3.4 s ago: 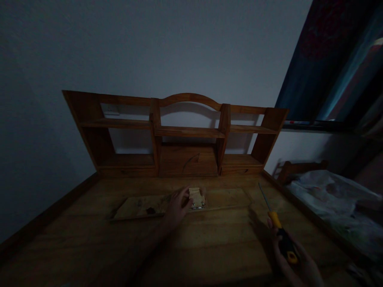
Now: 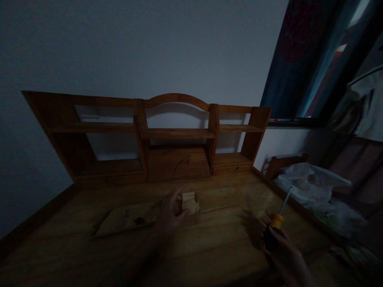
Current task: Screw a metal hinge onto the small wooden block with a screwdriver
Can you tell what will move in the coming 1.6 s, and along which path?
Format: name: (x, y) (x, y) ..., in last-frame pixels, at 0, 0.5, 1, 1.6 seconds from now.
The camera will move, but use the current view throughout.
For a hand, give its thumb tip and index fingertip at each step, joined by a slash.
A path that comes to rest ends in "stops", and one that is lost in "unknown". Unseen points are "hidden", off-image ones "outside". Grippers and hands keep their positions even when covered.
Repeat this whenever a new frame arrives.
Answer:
yellow and black screwdriver: (276, 223) (268, 228) (284, 243) (302, 259)
small wooden block with hinge: (189, 203) (190, 234) (210, 235) (210, 235)
left hand: (186, 207)/(181, 188) (195, 245)/(202, 206) (179, 219)/(181, 192) (196, 209)/(195, 183)
right hand: (269, 230)/(268, 215) (278, 243)/(267, 225) (288, 255)/(277, 237) (304, 266)/(290, 248)

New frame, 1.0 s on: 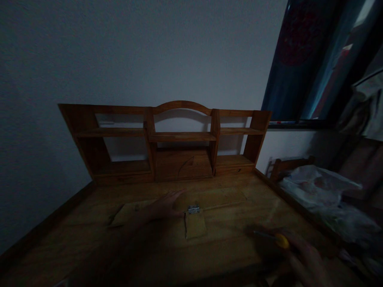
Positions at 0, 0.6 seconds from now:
yellow and black screwdriver: (281, 241) (298, 256)
left hand: (183, 215)/(185, 190) (199, 207)/(198, 182)
right hand: (285, 252)/(275, 235) (300, 262)/(287, 245)

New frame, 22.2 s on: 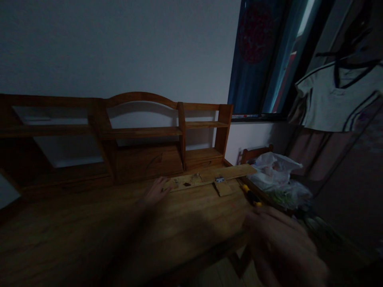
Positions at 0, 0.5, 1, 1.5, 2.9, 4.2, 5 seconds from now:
left hand: (171, 186)/(171, 181) (169, 189)/(166, 178) (162, 183)/(165, 183) (158, 186)/(164, 189) (162, 188)/(164, 178) (157, 186)/(160, 175) (163, 187)/(162, 178)
right hand: (243, 234)/(239, 217) (224, 194)/(221, 185) (227, 193)/(226, 185) (227, 193)/(227, 185) (226, 193)/(224, 188) stops

